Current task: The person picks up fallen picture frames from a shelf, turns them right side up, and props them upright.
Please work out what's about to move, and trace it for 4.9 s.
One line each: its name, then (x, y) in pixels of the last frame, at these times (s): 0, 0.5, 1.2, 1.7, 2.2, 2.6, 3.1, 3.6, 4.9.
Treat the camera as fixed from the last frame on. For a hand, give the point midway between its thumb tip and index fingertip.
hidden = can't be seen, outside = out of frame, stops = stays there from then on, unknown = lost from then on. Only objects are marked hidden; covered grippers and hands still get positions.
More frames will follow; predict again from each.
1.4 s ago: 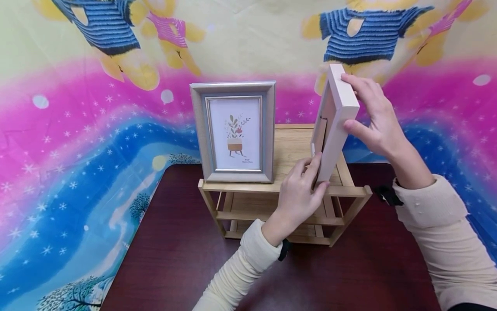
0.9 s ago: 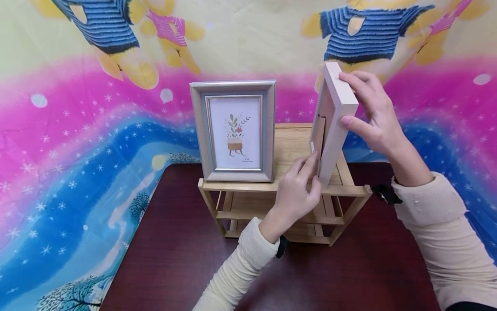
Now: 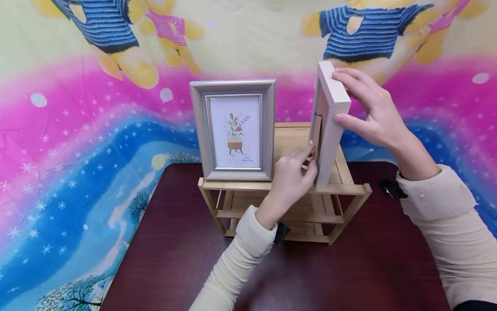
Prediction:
left hand: (317, 152) (315, 153) (306, 152) (308, 152) (319, 156) (320, 156) (323, 154) (322, 151) (318, 150)
right hand: (335, 93) (332, 94) (321, 98) (324, 103) (325, 104) (322, 104) (318, 102) (330, 82) (339, 72)

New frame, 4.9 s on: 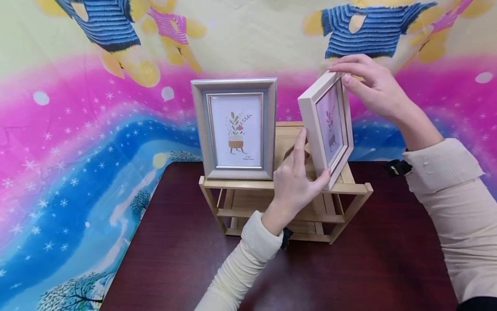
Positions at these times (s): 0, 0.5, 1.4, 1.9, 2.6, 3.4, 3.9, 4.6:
left hand: (319, 150) (315, 148) (307, 146) (305, 147) (301, 145) (298, 145) (307, 157) (301, 160)
right hand: (340, 71) (343, 74) (347, 77) (359, 73) (366, 76) (378, 80) (382, 84) (384, 87)

